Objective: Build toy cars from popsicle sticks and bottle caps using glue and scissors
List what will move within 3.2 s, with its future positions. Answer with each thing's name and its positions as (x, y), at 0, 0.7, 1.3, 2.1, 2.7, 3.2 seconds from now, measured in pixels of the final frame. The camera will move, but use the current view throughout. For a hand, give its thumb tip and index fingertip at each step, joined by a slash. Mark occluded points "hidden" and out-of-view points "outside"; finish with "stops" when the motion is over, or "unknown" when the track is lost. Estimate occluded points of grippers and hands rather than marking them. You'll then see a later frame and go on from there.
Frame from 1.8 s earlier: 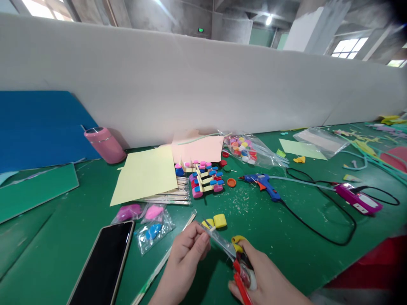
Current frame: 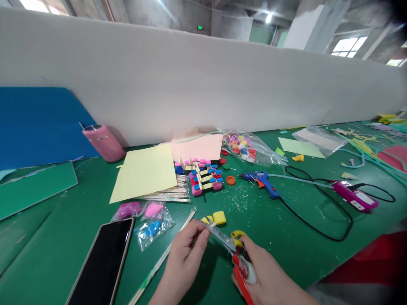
right hand: (238, 273)/(240, 262) (238, 280)/(240, 264) (234, 281)/(240, 260) (235, 280)/(238, 258) (232, 277)/(236, 255) (236, 272)/(238, 259)

